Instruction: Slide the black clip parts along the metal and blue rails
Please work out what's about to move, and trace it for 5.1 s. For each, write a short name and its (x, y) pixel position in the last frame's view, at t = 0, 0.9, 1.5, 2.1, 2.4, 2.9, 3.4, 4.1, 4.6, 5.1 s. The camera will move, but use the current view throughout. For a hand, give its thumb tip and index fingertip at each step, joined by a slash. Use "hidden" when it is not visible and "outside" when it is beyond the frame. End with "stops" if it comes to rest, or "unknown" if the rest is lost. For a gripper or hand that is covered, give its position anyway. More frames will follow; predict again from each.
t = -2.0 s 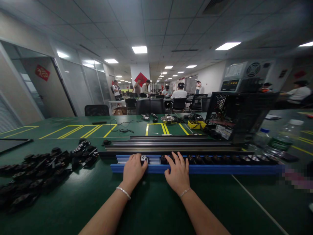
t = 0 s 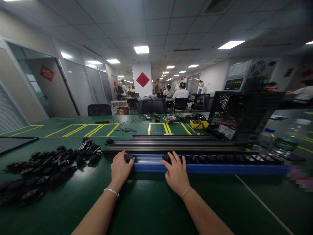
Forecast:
black clip with metal plate: (129, 157) (124, 157) (121, 157) (119, 157) (118, 156) (115, 157) (115, 156) (114, 156) (99, 159) (88, 163)
left hand: (130, 158)/(128, 154) (125, 158)/(122, 151) (123, 158)/(119, 152) (121, 158)/(118, 152) (120, 158)/(117, 152) (118, 157)/(114, 152) (117, 157)/(114, 152) (115, 157)/(112, 151) (104, 160)/(98, 156) (94, 163)/(87, 162)

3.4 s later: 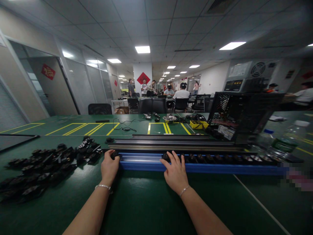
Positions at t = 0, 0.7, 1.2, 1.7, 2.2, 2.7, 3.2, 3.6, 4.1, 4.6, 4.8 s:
black clip with metal plate: (114, 155) (113, 155) (99, 157) (88, 161) (86, 165) stops
black clip with metal plate: (166, 157) (166, 157) (166, 157) (166, 157) (166, 157) (166, 157) (164, 157) (162, 157) (160, 157) (155, 157) (155, 157)
left hand: (116, 156)/(113, 150) (114, 156)/(111, 150) (103, 158)/(98, 155) (94, 162)/(87, 160) (107, 151)/(102, 144) (161, 172)/(164, 158) (162, 175)/(167, 162) (161, 174)/(167, 159) (159, 172)/(165, 159) (155, 172)/(160, 159) (155, 172)/(160, 158)
right hand: (167, 170)/(160, 160) (167, 170)/(160, 160) (167, 170)/(160, 160) (166, 170)/(160, 161) (167, 170)/(160, 159) (171, 167)/(169, 155) (171, 167)/(167, 155) (170, 168)/(165, 154) (173, 168)/(170, 153) stops

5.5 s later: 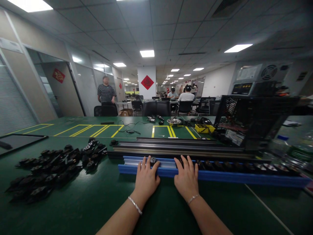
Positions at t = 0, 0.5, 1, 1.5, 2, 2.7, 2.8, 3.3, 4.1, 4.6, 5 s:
black clip with metal plate: (154, 161) (151, 161) (144, 160) (131, 160) (126, 160) (117, 160) (116, 160) (106, 165) (98, 169) stops
left hand: (157, 176)/(159, 162) (153, 174)/(155, 161) (144, 172)/(149, 160) (129, 172)/(136, 159) (124, 171)/(130, 158) (116, 170)/(121, 157) (116, 169)/(120, 157) (111, 170)/(112, 162) (125, 160)/(121, 151) (167, 176)/(166, 161) (167, 181)/(168, 166)

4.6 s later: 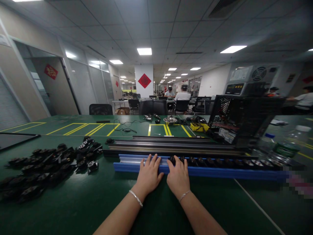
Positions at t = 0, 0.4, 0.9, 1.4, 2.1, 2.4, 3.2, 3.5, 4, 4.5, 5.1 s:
black clip with metal plate: (173, 160) (170, 160) (167, 160) (165, 161) (163, 160) (160, 159) (151, 159) (149, 159) (145, 158) (140, 158) (134, 158)
left hand: (162, 173)/(161, 158) (161, 178)/(163, 164) (169, 181)/(172, 164) (169, 177)/(172, 162) (165, 176)/(169, 160) (162, 175)/(166, 160) (153, 174)/(157, 159) (151, 174)/(155, 159) (146, 174)/(150, 159) (141, 172)/(145, 159) (134, 172)/(139, 159)
right hand: (170, 171)/(167, 160) (170, 172)/(165, 159) (171, 169)/(165, 157) (169, 169)/(163, 156) (173, 170)/(170, 162) (174, 170)/(171, 164) stops

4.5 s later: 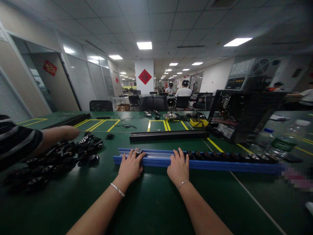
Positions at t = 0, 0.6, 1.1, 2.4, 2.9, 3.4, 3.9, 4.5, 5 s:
black clip with metal plate: (139, 152) (134, 152) (129, 152) (119, 153) (119, 152) (115, 153) (100, 157) (94, 159) (95, 160)
left hand: (140, 166)/(144, 153) (134, 165)/(139, 153) (130, 164)/(134, 152) (121, 163)/(124, 152) (121, 163)/(124, 153) (120, 162)/(120, 152) (108, 163)/(106, 155) (103, 162)/(100, 155) (144, 160)/(143, 151)
right hand: (172, 164)/(170, 159) (172, 164)/(170, 159) (172, 164)/(170, 159) (172, 164)/(170, 159) (172, 164)/(170, 159) (172, 164)/(169, 159) (172, 164)/(170, 159) (171, 164)/(169, 159) (174, 164)/(174, 153)

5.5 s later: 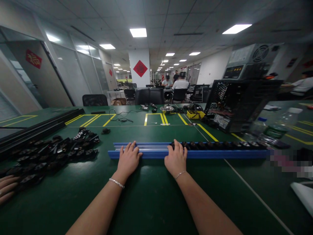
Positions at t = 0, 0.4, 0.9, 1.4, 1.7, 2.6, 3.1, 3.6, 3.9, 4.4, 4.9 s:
black clip with metal plate: (173, 145) (169, 144) (167, 145) (163, 145) (162, 145) (161, 145) (158, 145) (157, 145) (155, 145) (150, 145) (148, 145)
left hand: (140, 153)/(139, 151) (137, 153)/(136, 152) (146, 158)/(147, 148) (157, 164)/(159, 149) (159, 163)/(161, 147) (159, 163)/(166, 144) (158, 159)/(163, 146) (159, 163)/(161, 145) (157, 163)/(159, 145) (151, 163)/(154, 145) (149, 163)/(152, 145)
right hand: (169, 156)/(168, 147) (167, 155)/(164, 145) (167, 155)/(164, 144) (166, 157)/(163, 142) (166, 157)/(161, 143) (167, 153)/(165, 143) (168, 155)/(166, 144) (168, 156)/(165, 145) (168, 157)/(165, 146) stops

